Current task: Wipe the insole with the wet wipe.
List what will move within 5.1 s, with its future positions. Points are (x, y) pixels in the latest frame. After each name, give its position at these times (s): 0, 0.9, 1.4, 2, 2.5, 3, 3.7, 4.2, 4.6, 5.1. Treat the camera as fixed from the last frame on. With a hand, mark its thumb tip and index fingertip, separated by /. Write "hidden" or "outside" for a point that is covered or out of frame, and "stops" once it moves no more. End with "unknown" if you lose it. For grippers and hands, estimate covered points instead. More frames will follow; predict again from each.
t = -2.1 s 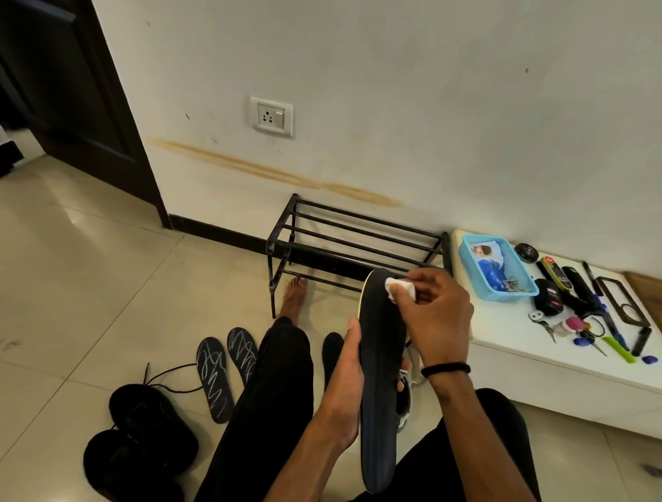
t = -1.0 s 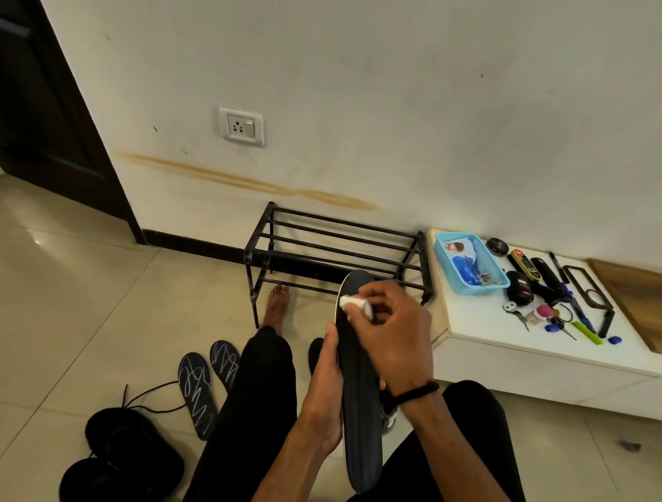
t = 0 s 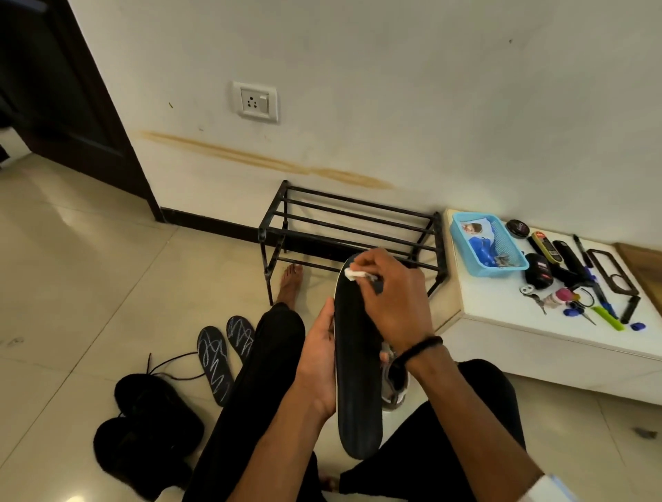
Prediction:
plain black insole: (358, 355) (341, 361) (322, 355) (306, 350) stops
white wet wipe: (358, 274) (402, 359) (382, 324) (388, 310) (406, 299) (397, 371) (362, 372) (354, 379) (341, 376) (351, 377)
left hand: (339, 299)/(380, 312) (338, 346)/(341, 343) unknown
right hand: (357, 277)/(356, 263) (412, 361)/(410, 351) (384, 327)/(384, 321) (393, 310)/(392, 308) (426, 301)/(414, 296) (449, 336)/(431, 324) (397, 382)/(396, 353) (351, 379)/(351, 351) (351, 429)/(346, 399) (368, 408)/(364, 376)

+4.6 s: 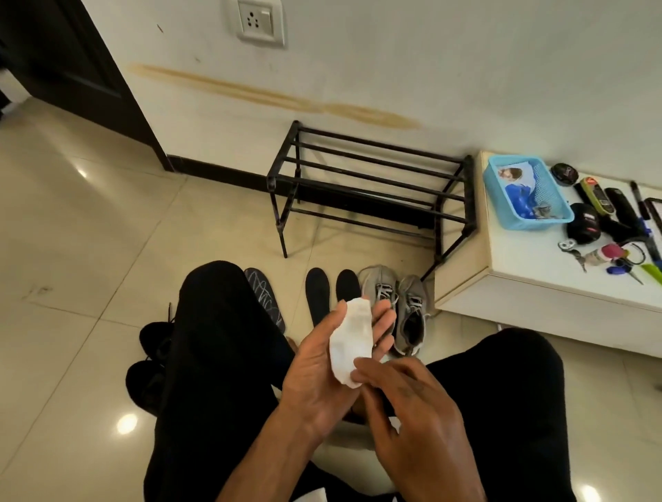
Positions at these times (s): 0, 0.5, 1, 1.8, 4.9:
white wet wipe: (352, 342) (362, 344) (358, 358) (353, 356) (341, 308)
black insole with white edge: (266, 300) (266, 300) (266, 300) (266, 300) (270, 277)
left hand: (346, 311)/(373, 311) (348, 323)/(379, 316) (305, 290)/(372, 290) (313, 291)/(370, 286) (292, 289)/(283, 297)
right hand: (362, 398)/(357, 368) (380, 380)/(377, 347) (377, 378)/(377, 340) (370, 365)/(381, 334) (345, 304)/(341, 305)

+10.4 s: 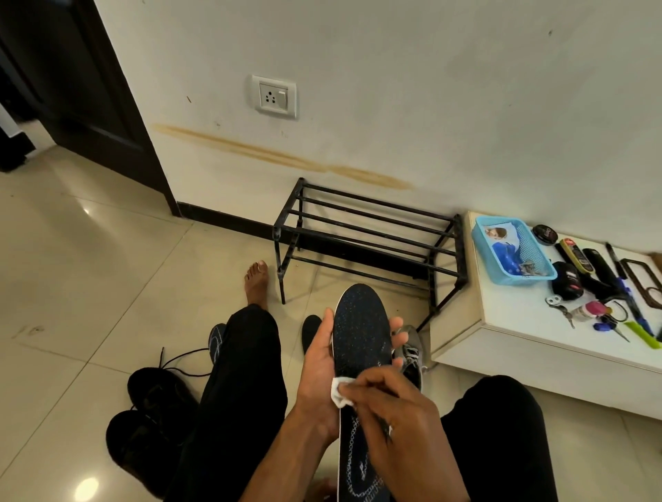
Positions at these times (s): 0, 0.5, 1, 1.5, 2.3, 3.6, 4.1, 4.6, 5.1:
white wet wipe: (342, 391) (368, 357) (378, 318) (342, 379) (344, 367) (353, 324) (365, 338) (411, 364) (350, 353)
black insole with white edge: (363, 394) (361, 392) (370, 395) (362, 393) (363, 395) (360, 398) (356, 393) (365, 390) (362, 376)
left hand: (337, 312)/(391, 330) (331, 314)/(383, 326) (340, 317)/(384, 326) (329, 316)/(378, 325) (340, 315)/(385, 334) (348, 322)/(389, 332) (339, 316)/(382, 326) (331, 325)/(381, 346) (344, 329)/(383, 337)
right hand: (354, 400)/(340, 384) (375, 373)/(364, 355) (386, 329)/(377, 317) (350, 395)/(337, 379) (351, 383)/(340, 365) (363, 331)/(352, 320) (375, 349)/(364, 337) (412, 371)/(409, 351) (360, 366)/(347, 352)

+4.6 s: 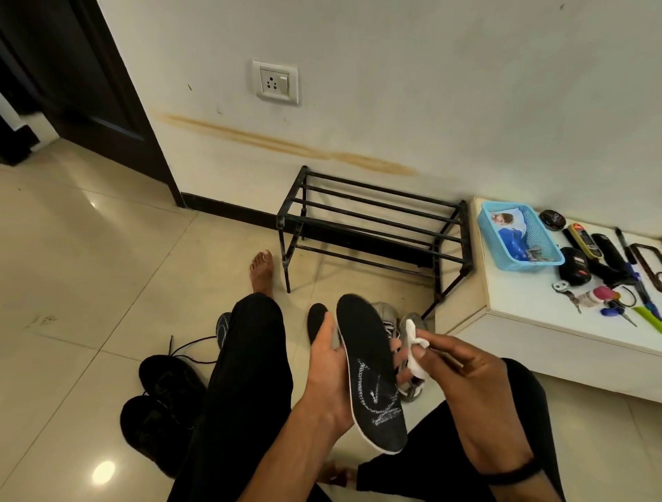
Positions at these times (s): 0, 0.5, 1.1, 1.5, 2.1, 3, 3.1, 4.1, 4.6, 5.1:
white wet wipe: (416, 347) (354, 337) (348, 336) (342, 365) (370, 324) (370, 332) (371, 357) (368, 336) (355, 362) (352, 353)
black insole with white edge: (370, 373) (367, 359) (367, 337) (353, 320) (360, 322) (359, 322) (355, 320) (352, 318) (351, 319) (357, 323)
left hand: (336, 310)/(386, 330) (349, 313)/(387, 321) (346, 312)/(386, 322) (336, 305)/(379, 314) (344, 309)/(387, 314) (342, 308)/(385, 315) (336, 308)/(380, 318) (333, 307)/(383, 311) (332, 305)/(379, 315) (338, 312)/(381, 322)
right hand: (417, 353)/(414, 334) (365, 349)/(352, 335) (362, 344)/(350, 333) (356, 377)/(342, 365) (386, 330)/(374, 320) (380, 343)/(370, 331) (382, 370)/(372, 355) (380, 344)/(369, 335) (371, 376)/(358, 359) (362, 364)/(350, 348)

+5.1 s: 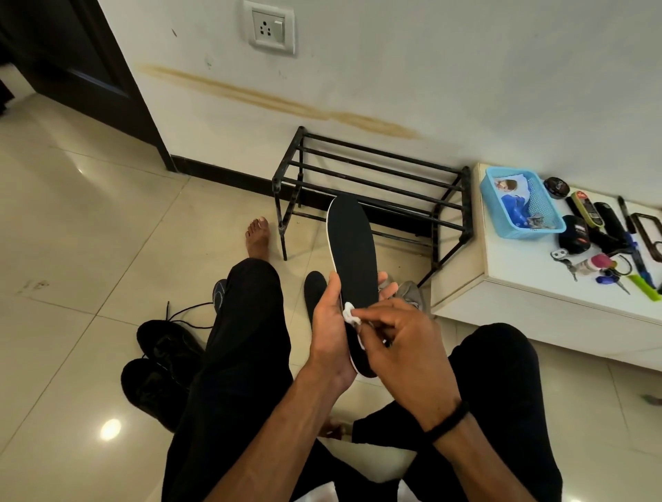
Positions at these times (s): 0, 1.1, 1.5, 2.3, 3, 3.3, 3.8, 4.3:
white wet wipe: (351, 315) (356, 269) (339, 261) (382, 226) (385, 203) (350, 213) (388, 201) (355, 318)
black insole with white edge: (356, 286) (362, 289) (366, 295) (374, 299) (379, 302) (379, 306) (384, 305) (358, 289)
left hand: (336, 274)/(380, 285) (341, 279)/(379, 277) (350, 283)/(379, 283) (354, 277)/(402, 296) (357, 276)/(407, 296) (359, 274)/(409, 295) (368, 280)/(419, 305) (338, 274)/(382, 282)
right hand: (360, 325)/(349, 310) (360, 274)/(356, 265) (346, 270)/(340, 259) (388, 229)/(382, 222) (393, 206)/(388, 203) (361, 218)/(353, 211) (392, 207)/(384, 197) (367, 323)/(350, 318)

